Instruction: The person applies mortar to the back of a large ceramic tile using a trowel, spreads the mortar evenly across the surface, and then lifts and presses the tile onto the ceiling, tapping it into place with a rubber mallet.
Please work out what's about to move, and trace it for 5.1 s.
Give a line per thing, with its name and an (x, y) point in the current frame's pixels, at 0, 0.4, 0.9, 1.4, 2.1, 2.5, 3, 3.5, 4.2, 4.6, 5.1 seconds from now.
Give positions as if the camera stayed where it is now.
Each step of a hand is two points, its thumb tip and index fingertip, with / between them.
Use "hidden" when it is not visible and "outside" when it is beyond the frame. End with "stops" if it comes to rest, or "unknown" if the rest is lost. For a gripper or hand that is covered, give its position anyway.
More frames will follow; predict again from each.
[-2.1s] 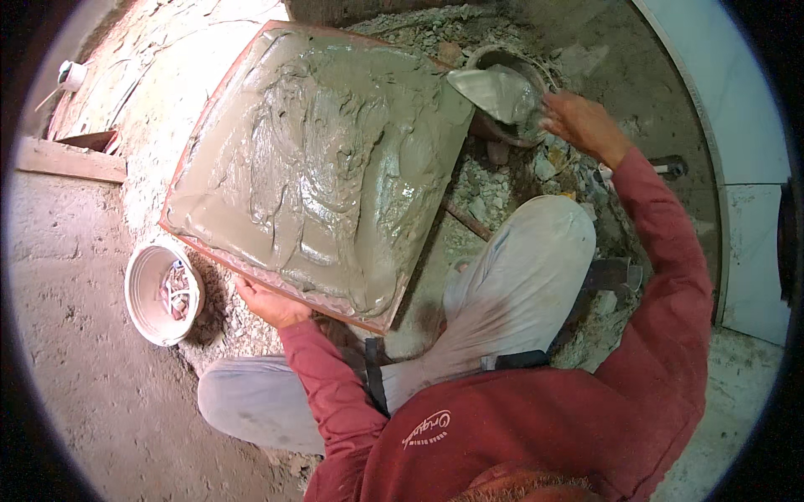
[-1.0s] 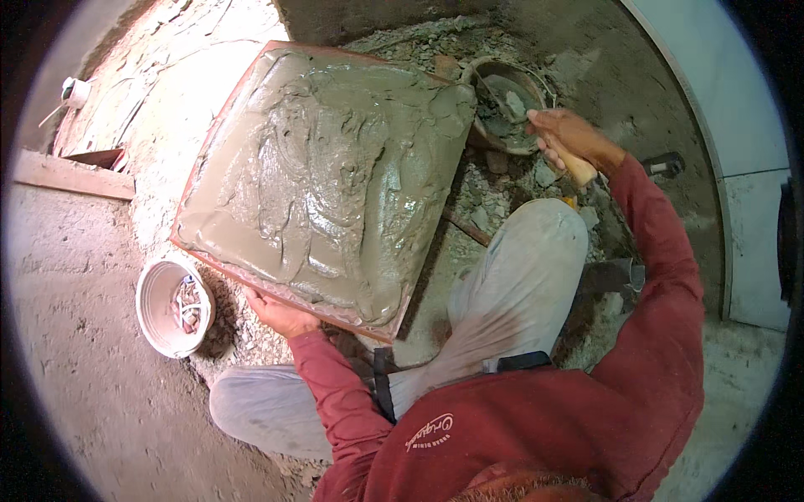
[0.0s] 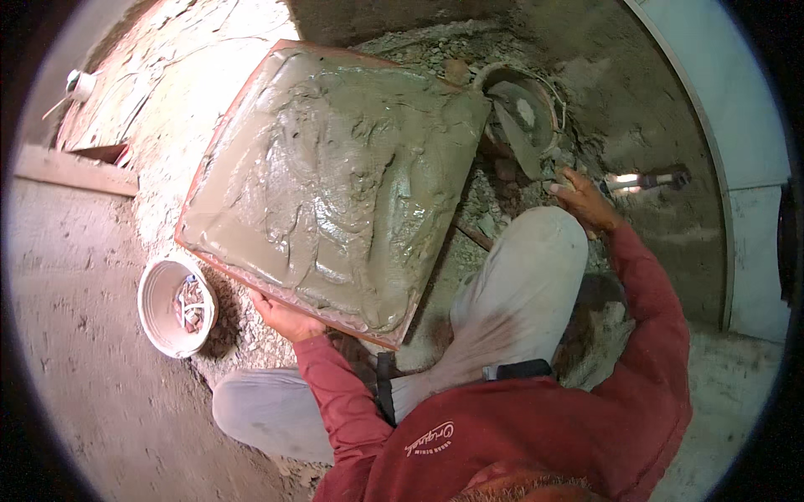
large white ceramic tile: (337, 186) (326, 193) (342, 182) (327, 196) (315, 190) (315, 193) (312, 198) (326, 186) (335, 179) stops
wooden-handled trowel: (534, 161) (481, 107) (563, 107) (541, 121) (380, 31) (324, 21) (325, 63) (456, 65) (517, 129) (542, 69) (538, 104)
left hand: (256, 292)/(259, 268) (256, 287)/(263, 261) (256, 288)/(269, 259) (257, 284)/(268, 256) (262, 281)/(271, 253) (262, 284)/(273, 254) (263, 285)/(273, 256) (261, 287)/(275, 259) (242, 284)/(253, 253) stops
right hand: (555, 192)/(558, 175) (487, 121)/(480, 107) (587, 115)/(592, 101) (561, 127)/(561, 114) (384, 45)/(382, 26) (341, 33)/(349, 26) (336, 67)/(352, 68) (486, 69)/(501, 75) (534, 138)/(539, 130) (559, 78)/(561, 65) (569, 112)/(572, 107)

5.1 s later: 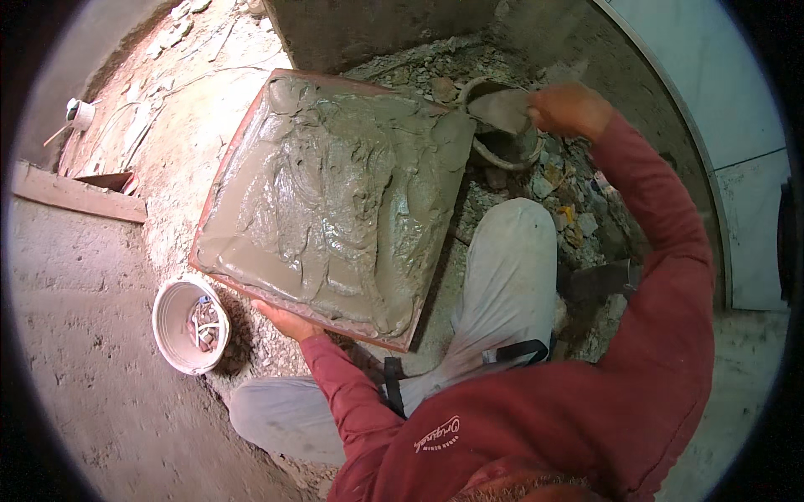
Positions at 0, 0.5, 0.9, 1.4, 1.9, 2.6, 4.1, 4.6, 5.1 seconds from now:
wooden-handled trowel: (515, 112) (493, 155) (390, 184) stops
left hand: (255, 303)/(262, 280) (237, 289)/(245, 261) (215, 278)/(217, 253) (206, 287)/(205, 264) (204, 303)/(209, 278) (169, 323)/(179, 287) unknown
right hand: (542, 116)/(545, 110) (488, 157)/(488, 155) (458, 199)/(446, 205) (461, 182)/(451, 192) (464, 147)/(450, 163) (473, 141)/(437, 150) unknown

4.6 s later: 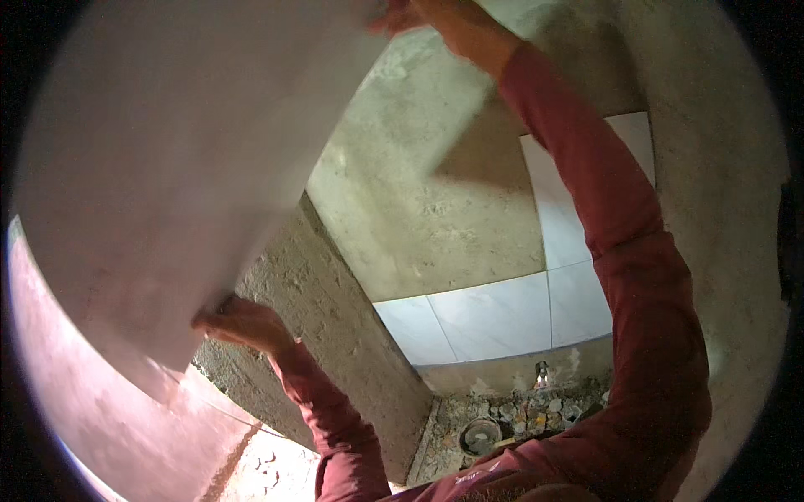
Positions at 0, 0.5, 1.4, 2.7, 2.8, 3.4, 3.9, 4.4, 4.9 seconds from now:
large white ceramic tile: (176, 151) (197, 165) (364, 170) (447, 209) (447, 209) (454, 207) (448, 206) (456, 200) (456, 197)
left hand: (197, 318)/(197, 293) (155, 262)/(152, 233) (264, 198)/(256, 194) (364, 234)/(363, 231) (365, 234)/(364, 232) (371, 229)/(371, 229) (376, 226)/(370, 231) (380, 225)/(372, 229) (393, 223)/(370, 230)
right hand: outside outside (578, 119)/(573, 117) (520, 187)/(522, 192) (520, 187)/(522, 191) (525, 184)/(527, 187) (519, 184)/(529, 190) (514, 185)/(527, 193) (482, 199)/(486, 189)

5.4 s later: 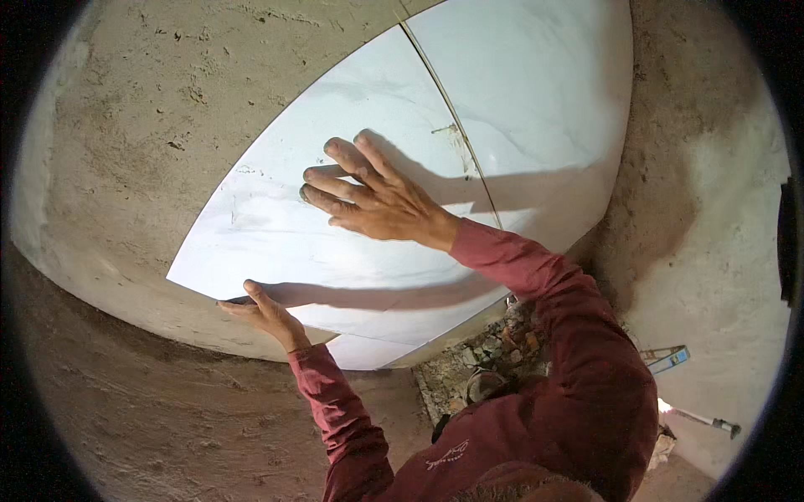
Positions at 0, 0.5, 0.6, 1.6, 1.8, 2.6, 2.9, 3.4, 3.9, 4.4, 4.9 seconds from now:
large white ceramic tile: (345, 207) (313, 251) (302, 246) (339, 280) (350, 269) (351, 281) (351, 281) (348, 203) (348, 195) (339, 212) (339, 273)
left hand: (249, 283)/(221, 303) (267, 289)/(226, 294) (277, 292)/(226, 296) (280, 339)/(238, 338) (350, 425)/(336, 424) (551, 467)/(550, 468) (518, 476)/(511, 476) (342, 403)/(328, 393) (338, 234)/(269, 203) (326, 237)/(262, 213) (391, 390)/(378, 384)
right hand: (332, 232)/(307, 200) (339, 215)/(306, 196) (339, 209)/(305, 192) (375, 325)/(354, 333) (376, 311)/(358, 317) (387, 334)/(361, 344) (390, 328)/(360, 331) (331, 238)/(296, 216) (345, 174)/(320, 119) (346, 240)/(316, 207) (489, 259)/(467, 248)

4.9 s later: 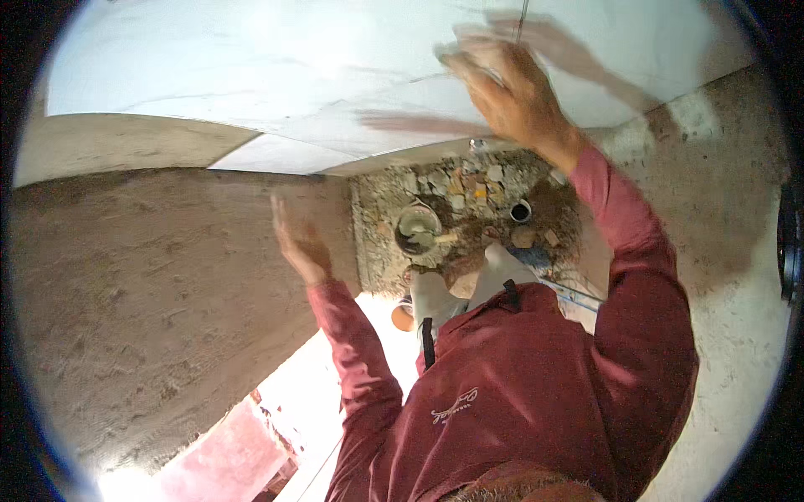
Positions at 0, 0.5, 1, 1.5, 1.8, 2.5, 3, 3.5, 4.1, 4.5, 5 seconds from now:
large white ceramic tile: (264, 56) (264, 56) (264, 56) (264, 56) (264, 56) (264, 56) (274, 36) (279, 36) (300, 18) outside outside
rubber mallet: hidden hidden (453, 263) (457, 268) (442, 277) (462, 185) (339, 136) (318, 160) (319, 118) (289, 67) outside
left hand: (299, 215)/(287, 204) (449, 337)/(441, 325) (447, 337)/(434, 324) (438, 330)/(432, 319) (443, 323)/(431, 311) (360, 173)/(345, 175) (300, 106)/(299, 135) (308, 101)/(299, 133) (315, 101)/(311, 128) (270, 53)/(207, 65) (270, 7)/(168, 15)
right hand: (474, 89)/(449, 61) (567, 316)/(575, 314) (463, 254)/(464, 248) (462, 259)/(463, 253) (450, 271)/(449, 267) (489, 199)/(499, 188) (384, 134)/(374, 113) (342, 130)/(334, 110) (361, 115)/(360, 93) (337, 116)/(357, 80) outside

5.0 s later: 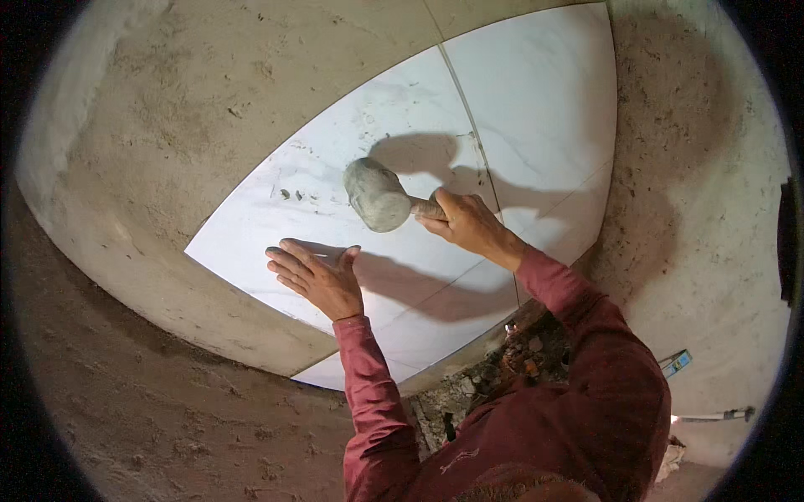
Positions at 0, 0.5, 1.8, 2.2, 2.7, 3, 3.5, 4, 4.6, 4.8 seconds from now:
large white ceramic tile: (352, 201) (347, 213) (379, 241) (379, 241) (379, 241) (379, 241) (383, 274) (385, 259) (402, 233) (378, 220)
rubber mallet: (394, 201) (432, 172) (580, 378) (580, 374) (569, 366) (551, 359) (415, 362) (382, 346) stops
left hand: (353, 251)/(283, 244) (341, 263)/(275, 250) (489, 277)/(488, 258) (505, 267)/(502, 246) (428, 317)/(398, 311) (382, 335)/(350, 351) (364, 340)/(358, 360) (371, 339)/(364, 355) (378, 342)/(374, 342) (359, 336)/(338, 343)
right hand: (423, 227)/(443, 212) (465, 206)/(485, 197) (588, 398)/(595, 396) (587, 392)/(592, 392) (579, 387)/(586, 382) (574, 379)/(573, 369) (455, 345)/(444, 327) (419, 347)/(419, 327) (409, 349)/(416, 328) (410, 357)/(422, 339)

